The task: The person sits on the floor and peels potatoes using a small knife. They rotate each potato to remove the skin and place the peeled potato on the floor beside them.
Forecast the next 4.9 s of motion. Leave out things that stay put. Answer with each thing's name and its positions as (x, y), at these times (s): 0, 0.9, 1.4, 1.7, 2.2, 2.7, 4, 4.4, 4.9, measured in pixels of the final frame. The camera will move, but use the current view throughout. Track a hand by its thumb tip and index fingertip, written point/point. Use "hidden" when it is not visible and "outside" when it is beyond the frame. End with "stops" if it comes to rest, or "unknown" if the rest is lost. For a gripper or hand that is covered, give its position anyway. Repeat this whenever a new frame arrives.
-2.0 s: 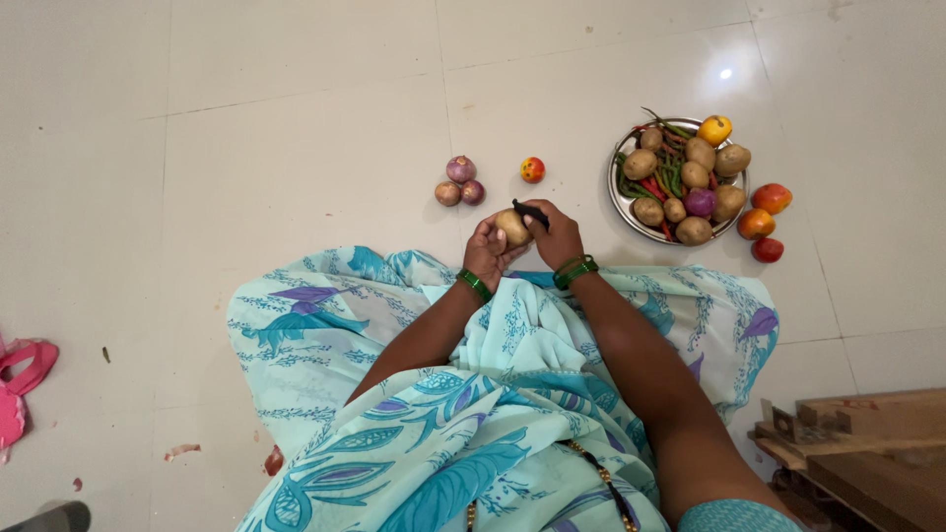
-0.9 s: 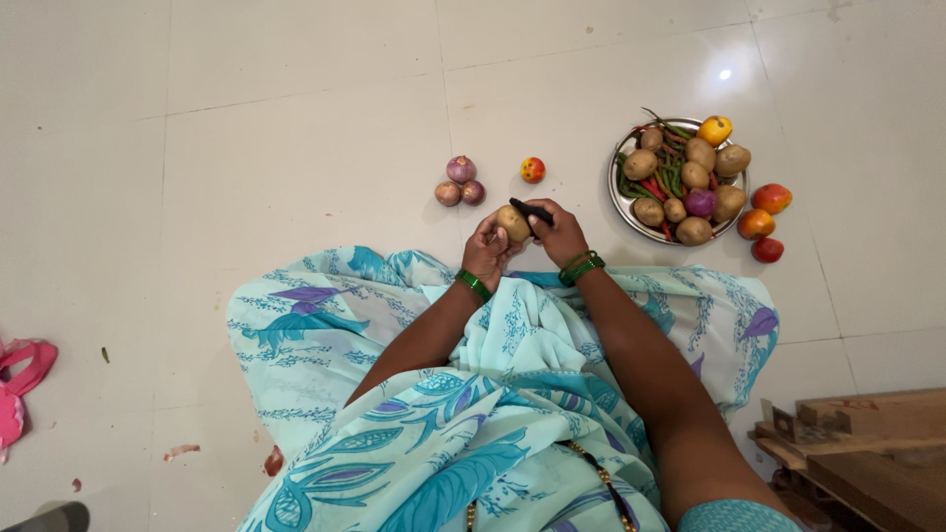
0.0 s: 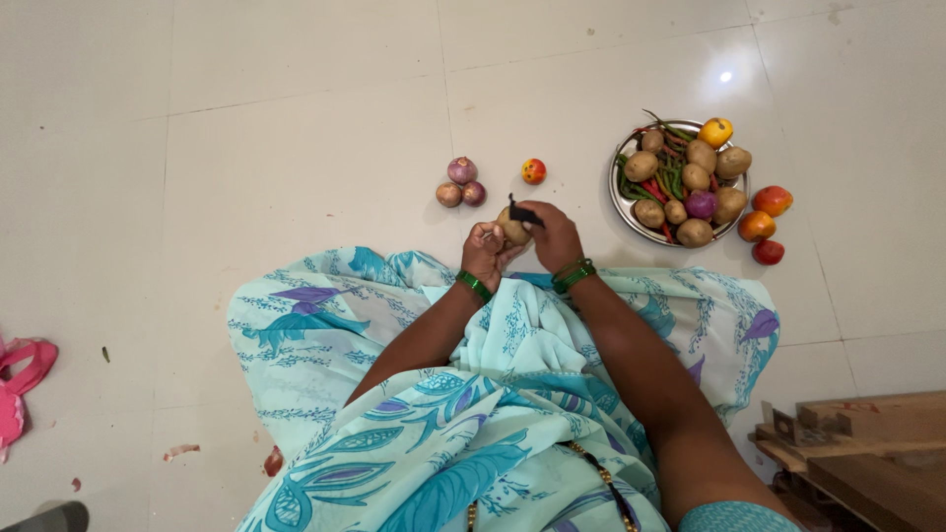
brown potato: (513, 226) (512, 231) (508, 234) (506, 234) (503, 227) (532, 209) (577, 199) (573, 203) (559, 212)
small black cloth: (525, 214) (522, 219) (518, 223) (514, 222) (517, 222) (550, 202) (602, 196) (599, 199) (583, 202)
left hand: (500, 227)/(498, 228) (507, 229)/(503, 222) (513, 234)/(505, 224) (513, 231)/(501, 224) (516, 231)/(496, 221) (518, 237)/(517, 238) (521, 294)/(515, 294) (517, 299)/(510, 297) (531, 214)/(527, 192)
right hand: (527, 224)/(522, 204) (526, 228)/(517, 209) (521, 235)/(511, 212) (522, 236)/(511, 212) (511, 251)/(512, 205) (527, 221)/(542, 191) (576, 209)/(599, 180) (574, 213)/(596, 187) (561, 223)/(582, 196)

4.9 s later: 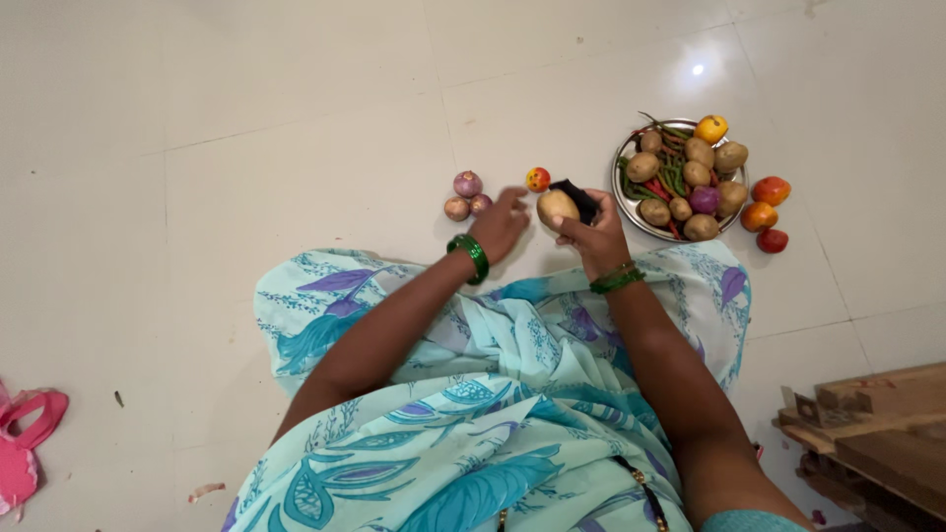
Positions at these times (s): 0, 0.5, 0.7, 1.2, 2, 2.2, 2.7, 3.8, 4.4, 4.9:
brown potato: (557, 210) (525, 198) (520, 204) (518, 200) (509, 197) (514, 203) (503, 201) stops
small black cloth: (579, 199) (544, 185) (543, 196) (533, 190) (517, 193) (525, 190) (510, 191) (517, 195) (509, 194) (509, 195)
left hand: (530, 214)/(525, 194) (523, 192)/(530, 187) (519, 197)/(520, 195) (513, 196)/(521, 186) (509, 201)/(512, 185) (513, 207)/(514, 190) (506, 207)/(502, 191) stops
right hand: (560, 220)/(578, 194) (546, 193)/(541, 181) (532, 209)/(538, 187) (534, 201)/(534, 181) (521, 216)/(519, 189) (532, 198)/(525, 177) (523, 210)/(513, 183) (528, 205)/(520, 180) (520, 210)/(513, 185) (521, 209)/(513, 183)

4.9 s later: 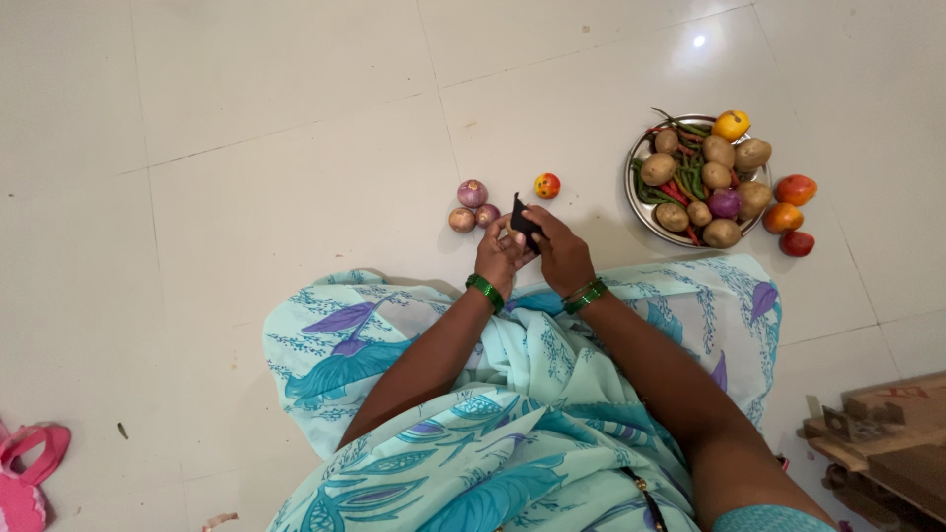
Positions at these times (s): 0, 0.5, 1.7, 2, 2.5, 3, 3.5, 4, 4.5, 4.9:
brown potato: (519, 229) (518, 226) (532, 231) (537, 231) (530, 238) (537, 236) (546, 240) (533, 236) (527, 238) (533, 231)
small black cloth: (525, 222) (531, 223) (546, 219) (555, 212) (529, 223) (550, 214) (576, 214) (537, 220) (522, 227) (549, 225)
left hand: (523, 235)/(520, 218) (521, 232)/(518, 216) (532, 234)/(529, 221) (533, 231)/(532, 220) (526, 229)/(527, 227) (534, 235)/(531, 225) (543, 239)/(540, 228) (534, 238)/(531, 224) stops
right hand: (537, 235)/(528, 210) (543, 232)/(534, 209) (551, 224)/(544, 203) (561, 214)/(558, 197) (532, 239)/(530, 216) (554, 221)/(548, 206) (567, 217)/(571, 202) (540, 224)/(532, 211) (530, 237)/(522, 220) (543, 229)/(547, 211)

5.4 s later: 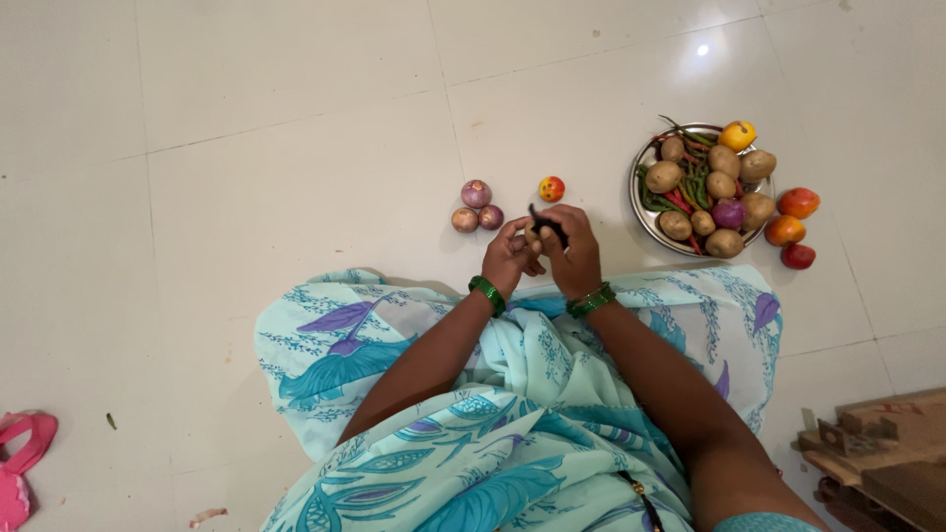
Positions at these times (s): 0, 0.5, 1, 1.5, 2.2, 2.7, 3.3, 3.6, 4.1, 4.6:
small black cloth: (548, 226) (555, 218) (559, 212) (553, 217) (542, 217) (542, 215) (528, 222) (539, 209) stops
right hand: (545, 228)/(544, 214) (551, 225)/(557, 207) (554, 220)/(556, 199) (546, 219)/(553, 204) (541, 222)/(535, 205) (542, 221)/(537, 205) (532, 230)/(526, 212) (548, 214)/(540, 201) stops

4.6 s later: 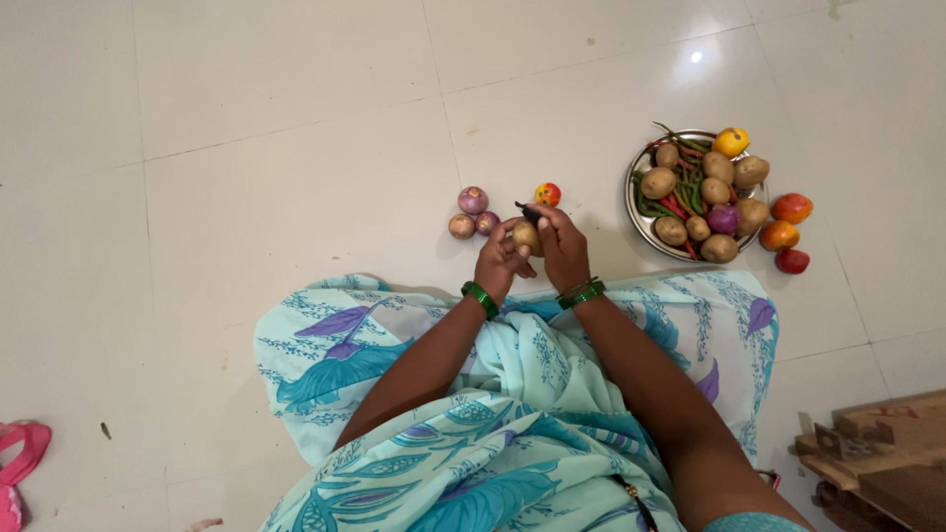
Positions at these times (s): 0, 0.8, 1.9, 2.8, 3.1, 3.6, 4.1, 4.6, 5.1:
brown potato: (526, 236) (527, 236) (534, 236) (510, 230) (506, 236) (506, 241) (504, 241) (476, 219) (485, 223)
small black cloth: (532, 214) (531, 214) (535, 211) (516, 219) (511, 222) (511, 227) (505, 227) (478, 206) (490, 213)
left hand: (527, 245)/(523, 221) (528, 246)/(523, 219) (530, 250)/(521, 219) (491, 221)/(503, 220) (492, 219)/(502, 215) (493, 223)/(506, 221) (488, 225)/(501, 220) (465, 206)/(472, 205) (487, 218)/(488, 208)
right hand: (543, 220)/(532, 206) (542, 219)/(531, 205) (551, 211)/(537, 205) (521, 234)/(511, 210) (517, 237)/(508, 214) (518, 239)/(509, 219) (511, 240)/(504, 220) (483, 220)/(476, 198) (494, 225)/(488, 203)

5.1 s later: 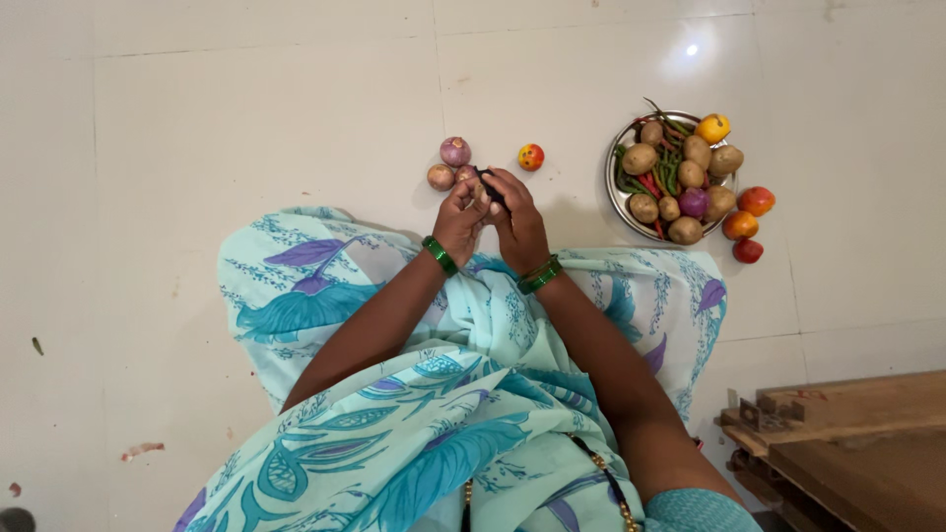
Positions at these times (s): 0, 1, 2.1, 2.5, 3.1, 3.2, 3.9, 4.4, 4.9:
brown potato: (482, 197) (499, 193) (509, 190) (507, 196) (513, 192) (512, 191) (495, 197) (506, 194) (507, 187)
small black cloth: (491, 188) (514, 181) (523, 172) (517, 177) (526, 190) (526, 187) (500, 185) (504, 165) (517, 168)
left hand: (485, 192)/(487, 181) (482, 178)/(489, 177) (518, 207)/(506, 175) (518, 215)/(506, 176) (522, 208)/(508, 176) (521, 206)/(508, 176) (502, 198)/(497, 182) (510, 202)/(512, 183) (494, 185)/(495, 173)
right hand: (493, 202)/(489, 177) (515, 193)/(511, 165) (534, 177)/(519, 163) (526, 181)/(514, 169) (543, 173)/(518, 172) (540, 172)/(519, 164) (494, 192)/(490, 174) (514, 175)/(502, 167) (511, 171)/(509, 153)

